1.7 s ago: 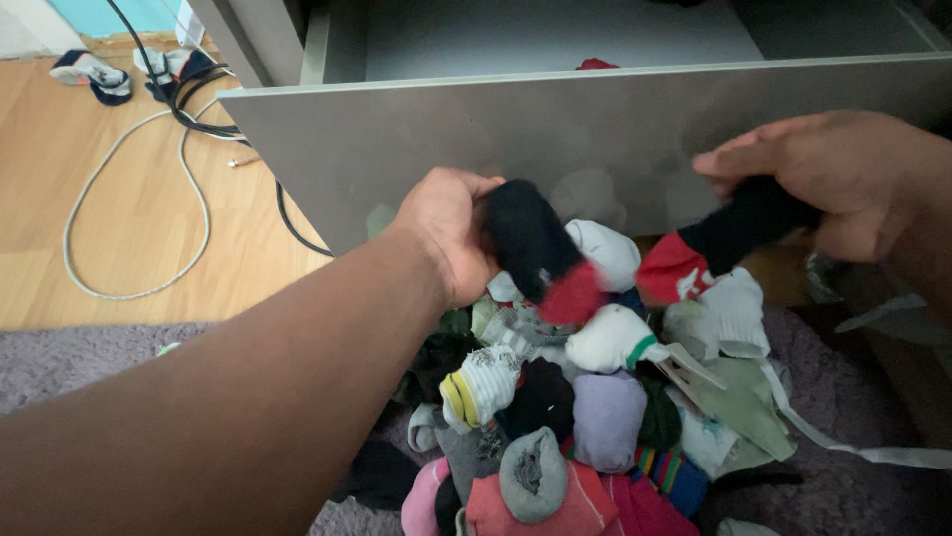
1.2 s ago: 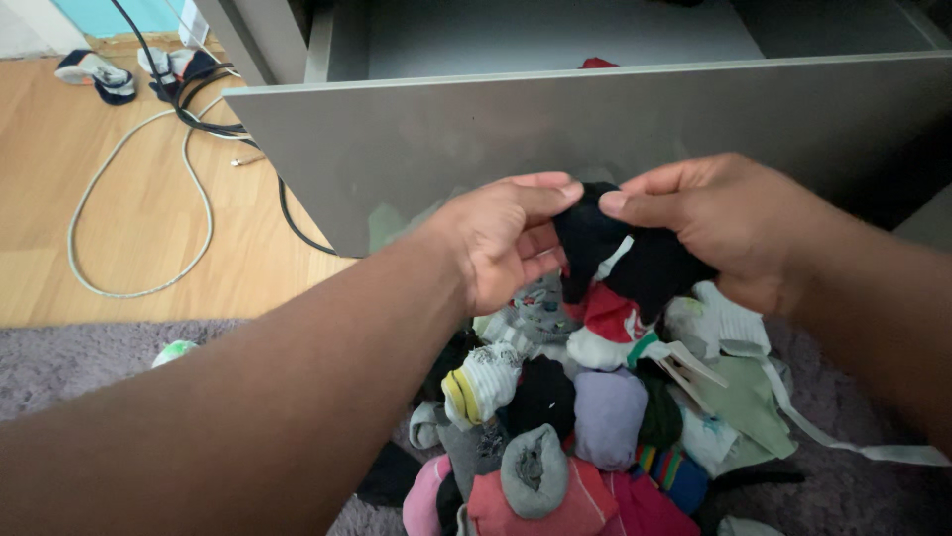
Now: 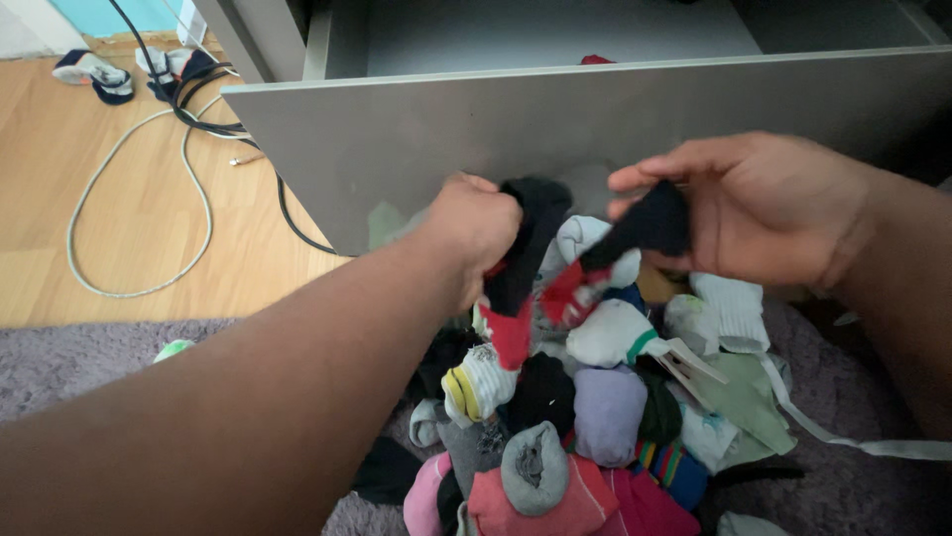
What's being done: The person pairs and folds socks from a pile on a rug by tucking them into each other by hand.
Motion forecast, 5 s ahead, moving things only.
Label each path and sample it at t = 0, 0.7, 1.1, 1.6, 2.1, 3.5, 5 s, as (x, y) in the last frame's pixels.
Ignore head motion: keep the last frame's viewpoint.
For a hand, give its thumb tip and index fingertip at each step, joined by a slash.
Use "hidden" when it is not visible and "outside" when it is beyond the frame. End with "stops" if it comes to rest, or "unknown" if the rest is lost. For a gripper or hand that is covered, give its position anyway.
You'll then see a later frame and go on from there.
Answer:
black and red cartoon sock: (521, 265) (542, 274) (520, 269) (531, 282) (534, 324) (545, 290) (587, 273)
black and red cartoon sock: (622, 247) (618, 259) (608, 236) (592, 270) (619, 219) (584, 268) (587, 273)
left hand: (516, 215)/(510, 188) (575, 172)/(586, 204) (546, 195)/(544, 209) (574, 200)/(570, 222) (612, 276)/(593, 253) (527, 188)/(520, 237) (561, 212)/(567, 219)
right hand: (655, 158)/(625, 189) (634, 182)/(651, 206) (627, 179)/(626, 210) (614, 222)/(611, 220) (658, 175)/(638, 180) (552, 254)/(587, 263) (593, 222)/(586, 232)

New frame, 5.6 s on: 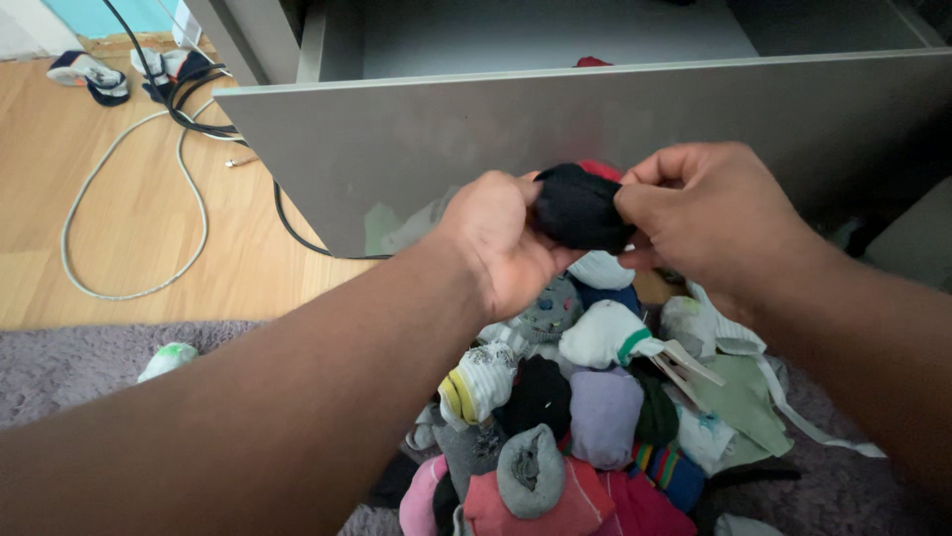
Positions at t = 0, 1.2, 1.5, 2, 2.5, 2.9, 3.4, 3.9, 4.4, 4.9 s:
black and red cartoon sock: (580, 207) (592, 209) (634, 219) (581, 211) (575, 201) outside hidden hidden hidden hidden
black and red cartoon sock: (580, 207) (592, 209) (634, 219) (581, 211) (575, 201) outside hidden hidden hidden hidden
pair of grey socks with colorful spots: (547, 310) (547, 310) (547, 310) (547, 310) (547, 310) (547, 310) (547, 310) (524, 294) (598, 219) (577, 217)
left hand: (538, 179)/(580, 170) (579, 150)/(613, 171) (613, 163)/(633, 194) (562, 152)/(585, 161) (552, 118)/(587, 157) (524, 220)/(525, 239) (523, 232)/(509, 242) (507, 273)/(505, 273) (562, 163)/(574, 226) (568, 224)/(567, 215)
right hand: (620, 202)/(613, 203) (646, 172)/(619, 163) (658, 166)/(632, 135) (633, 167)/(605, 149) (615, 142)/(583, 159) outside outside (548, 306)/(535, 280) (630, 211)/(611, 224) (596, 194)/(610, 207)

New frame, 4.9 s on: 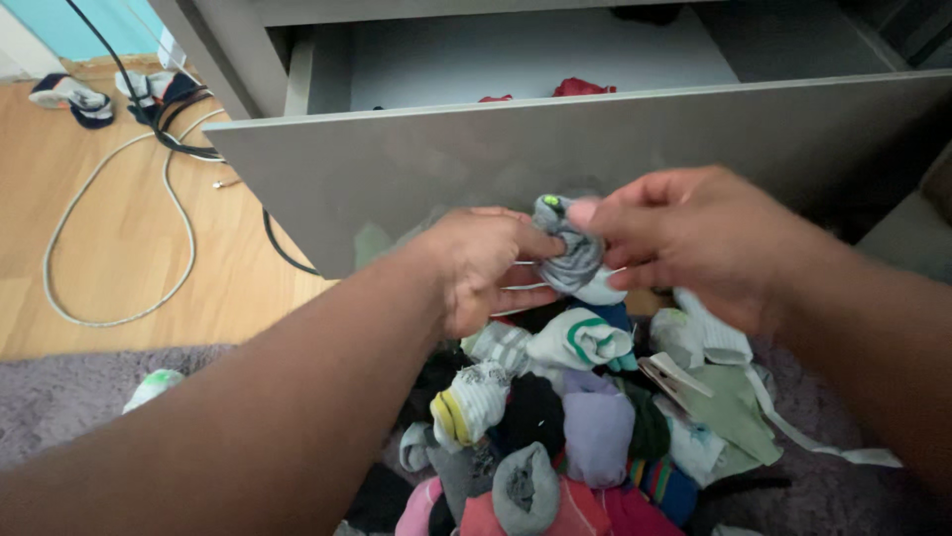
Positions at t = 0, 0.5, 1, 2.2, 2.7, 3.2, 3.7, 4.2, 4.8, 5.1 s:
pair of grey socks with colorful spots: (568, 243) (590, 224) (537, 222) (627, 264) (641, 263) (620, 289) (674, 217) (664, 218) (627, 270) (630, 257)
left hand: (560, 241)/(559, 231) (539, 191)/(571, 195) (575, 170)/(605, 202) (564, 209)/(572, 220) (488, 193)/(501, 206) (547, 171)/(570, 190) (571, 277)/(571, 256) (556, 249)/(561, 252) (583, 227)/(585, 245) (571, 242)/(571, 215)
right hand: (587, 213)/(600, 224) (611, 210)/(599, 225) (626, 205)/(595, 215) (637, 229)/(621, 231) (701, 226)/(691, 235) (598, 240)/(578, 248) (714, 150)/(666, 183) (708, 167)/(668, 173) (628, 228)/(604, 231) (659, 220)/(633, 209)

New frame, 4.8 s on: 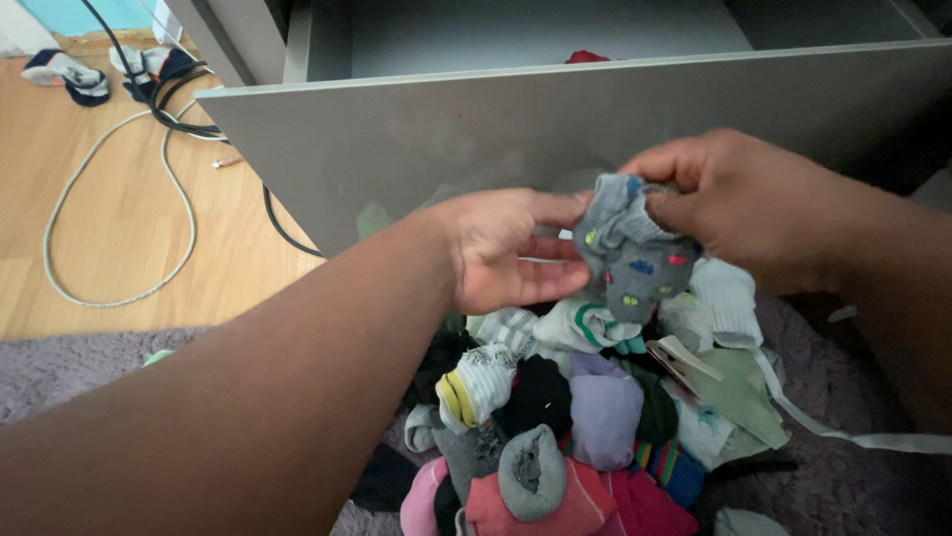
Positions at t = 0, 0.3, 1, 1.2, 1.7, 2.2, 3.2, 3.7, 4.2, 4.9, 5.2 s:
pair of grey socks with colorful spots: (632, 246) (634, 232) (622, 245) (617, 221) (635, 254) (616, 251) (617, 223) (606, 201) (596, 218) (582, 189) (583, 184)
left hand: (586, 206)/(587, 226) (573, 222)/(573, 196) (527, 213)/(543, 201) (503, 208)/(519, 196) (570, 211)/(596, 197) (625, 224)/(581, 184) (576, 189)/(580, 172) (558, 166)/(577, 154) (566, 190)/(590, 191) (541, 176)/(555, 169) (532, 163)/(562, 161)
right hand: (632, 206)/(607, 210) (665, 198)/(637, 188) (646, 214)/(633, 224) (679, 170)/(678, 177) (647, 200)/(649, 185) (619, 188)/(628, 190) (656, 169)/(645, 176) (650, 176)/(640, 191) (637, 191)/(618, 187) (623, 185)/(603, 181) (633, 187)/(606, 187)

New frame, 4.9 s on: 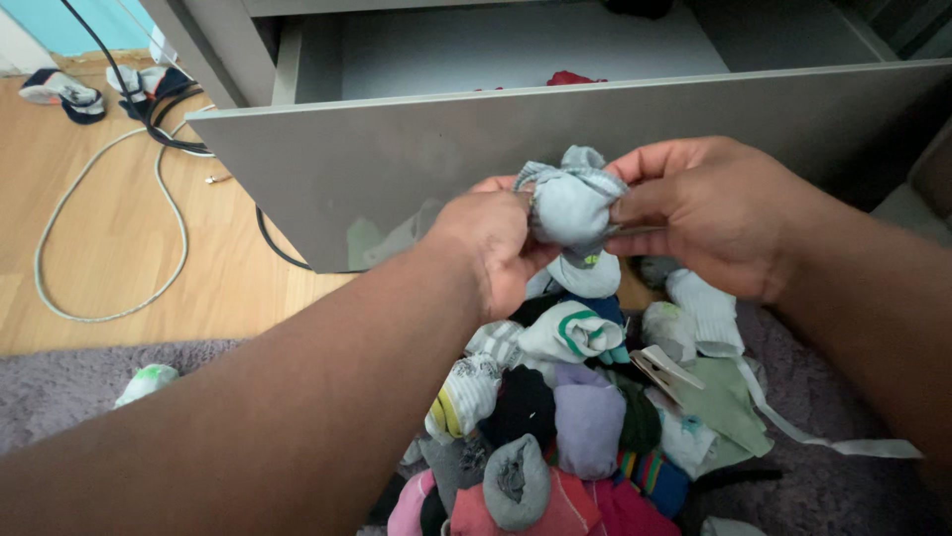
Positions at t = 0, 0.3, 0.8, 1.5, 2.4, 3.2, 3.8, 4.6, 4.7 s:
pair of grey socks with colorful spots: (571, 204) (573, 199) (607, 202) (637, 188) (563, 175) (510, 79) stops
pair of white and yellow striped socks: (464, 396) (464, 396) (464, 396) (464, 396) (464, 396) (464, 396) (455, 377) (566, 208) (565, 215)
left hand: (532, 190)/(545, 184) (522, 178)/(552, 176) (573, 182)/(596, 186) (588, 175)/(612, 191) (542, 129)/(557, 136) (483, 185)/(490, 200) (490, 194)/(490, 213) (557, 188)/(570, 178) (552, 203)/(552, 175)
right hand: (610, 200)/(591, 196) (620, 202)/(594, 201) (638, 164)/(613, 165) (642, 144)/(610, 152) (603, 107)/(579, 143) (566, 50)/(538, 74) (476, 393)/(457, 346) (615, 176)/(598, 184) (605, 182)/(590, 189)

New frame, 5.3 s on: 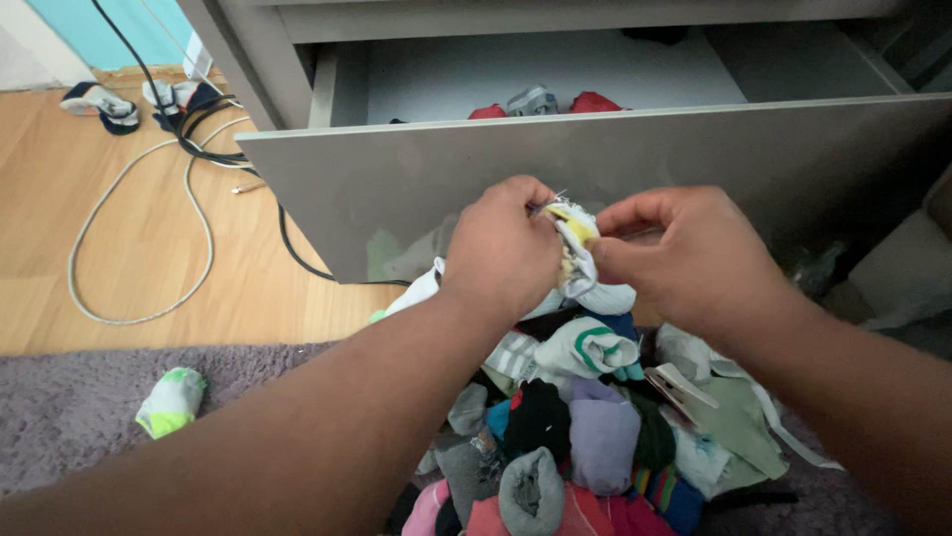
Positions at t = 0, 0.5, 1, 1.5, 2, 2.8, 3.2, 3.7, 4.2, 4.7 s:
pair of white and yellow striped socks: (573, 246) (596, 233) (602, 261) (608, 245) (628, 248) (582, 243) (567, 244) (568, 290) (576, 292) (586, 292)
left hand: (546, 216)/(548, 209) (546, 200)/(570, 191) (591, 219)/(573, 192) (499, 221)/(509, 220) (483, 227)/(485, 225) (558, 236)/(560, 225) (526, 240)/(529, 232) (571, 267)/(573, 250) (583, 271)/(564, 270) (600, 244)/(610, 269)
right hand: (589, 248)/(601, 241) (608, 219)/(584, 219) (618, 193)/(576, 215) (640, 201)/(623, 229) (658, 224)/(676, 236) (650, 197)/(628, 219) (683, 190)/(672, 197) (586, 249)/(586, 257) (603, 266)/(597, 235) (611, 243)/(617, 231)

